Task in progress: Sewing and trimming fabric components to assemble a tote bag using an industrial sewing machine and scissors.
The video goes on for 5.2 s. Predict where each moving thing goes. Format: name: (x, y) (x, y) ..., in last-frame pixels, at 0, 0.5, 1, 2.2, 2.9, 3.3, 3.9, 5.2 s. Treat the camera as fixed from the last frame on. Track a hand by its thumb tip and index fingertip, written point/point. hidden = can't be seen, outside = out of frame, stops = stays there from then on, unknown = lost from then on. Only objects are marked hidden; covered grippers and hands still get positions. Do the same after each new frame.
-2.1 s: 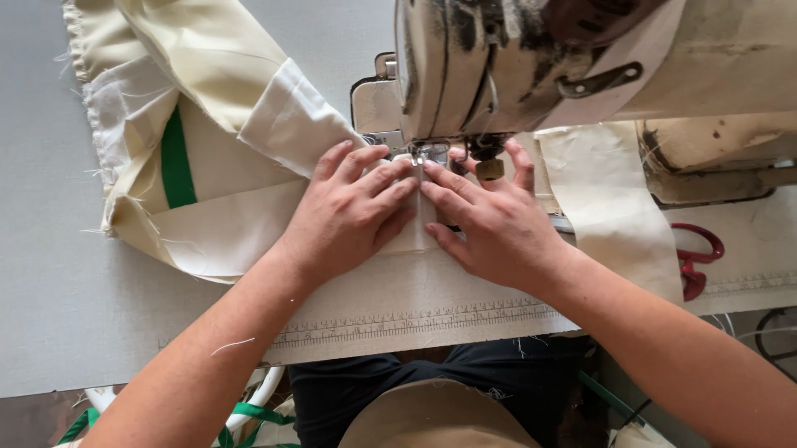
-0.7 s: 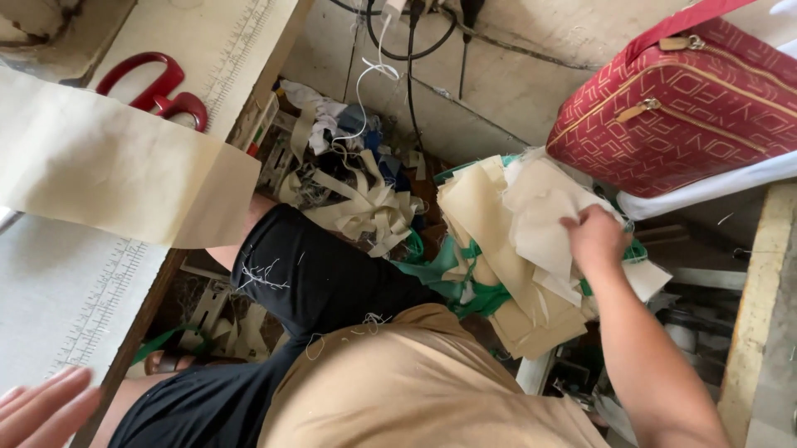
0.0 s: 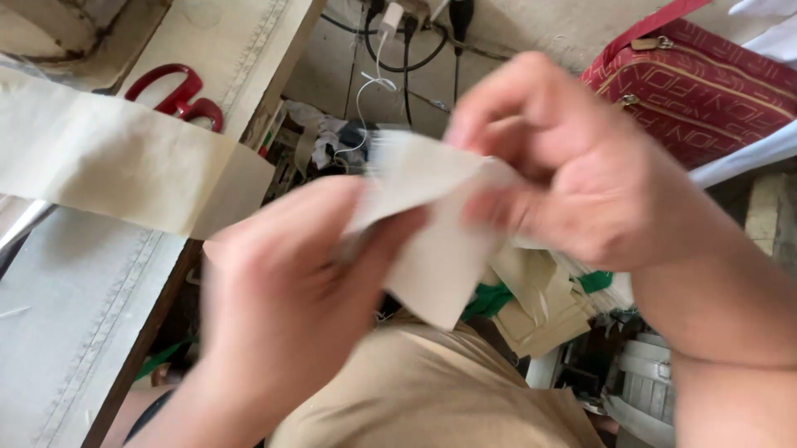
white fabric strip: (436, 224) outside outside outside outside outside outside outside
cream fabric strip: (118, 162) (118, 162) (118, 162) (118, 162) (118, 162) (118, 162) (118, 162) outside
left hand: (408, 210)/(366, 263) outside outside outside outside outside outside outside
right hand: (477, 200)/(464, 151) (33, 356)/(41, 335) outside outside outside outside outside outside

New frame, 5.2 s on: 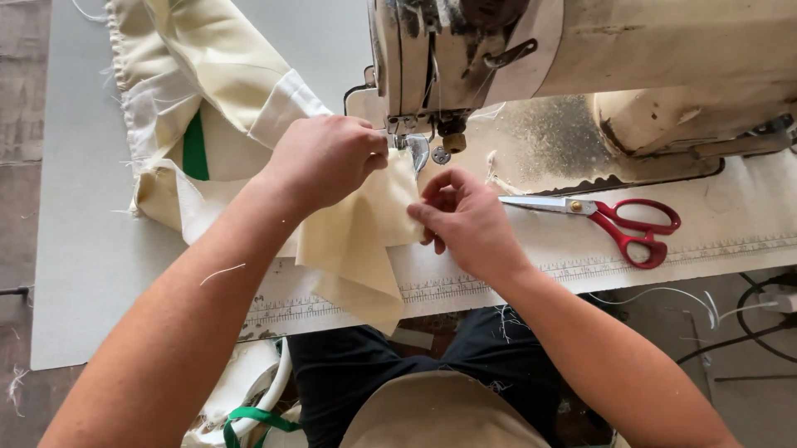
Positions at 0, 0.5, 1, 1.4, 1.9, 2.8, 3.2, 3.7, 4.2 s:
white fabric strip: (224, 205) (224, 205) (224, 205) (224, 205) (224, 205) (253, 205) stops
cream fabric strip: (351, 236) (353, 230) (351, 233) (350, 236) (348, 237) (352, 255) (351, 248) (352, 249) (351, 239)
left hand: (379, 158)/(376, 159) (379, 153)/(377, 153) (378, 157)/(380, 156) (377, 161)/(377, 167) (375, 160)/(377, 171) (403, 200)/(405, 178) (400, 195)/(407, 173) (398, 204)/(408, 176) (382, 197)/(383, 190)
right hand: (413, 209)/(424, 197) (411, 201)/(418, 194) (406, 206)/(410, 193) (401, 213)/(401, 199) (402, 217)/(399, 189) (429, 169)/(440, 152) (693, 144)/(710, 129) (709, 148)/(708, 137) (447, 229)/(438, 226)

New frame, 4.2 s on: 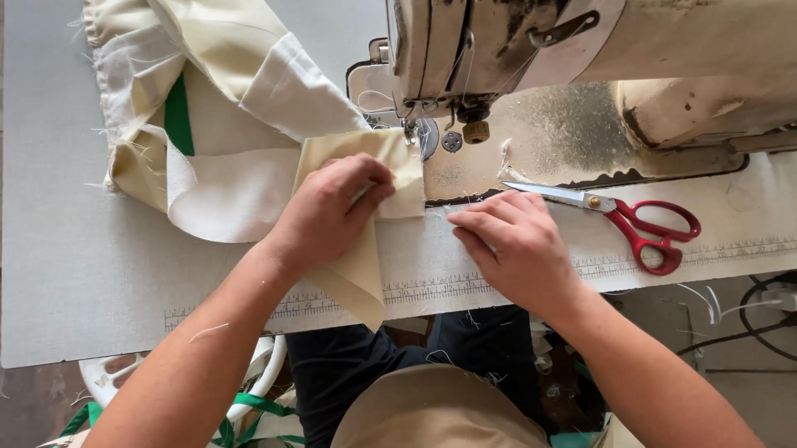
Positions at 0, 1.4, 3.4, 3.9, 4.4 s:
cream and white tote bag body with green straps: (214, 72) (217, 70) (194, 32) (174, 48) (60, 224)
white fabric strip: (243, 193) (242, 193) (230, 117) (204, 136) (119, 269)
cream fabric strip: (355, 234) (353, 235) (349, 155) (339, 158) (261, 209)
left hand: (389, 187)/(390, 180) (411, 211)/(403, 176) (384, 78)/(377, 35) (377, 81)/(352, 62) (218, 132)/(200, 136)
right hand: (460, 224)/(450, 221) (448, 223)/(421, 220) unknown

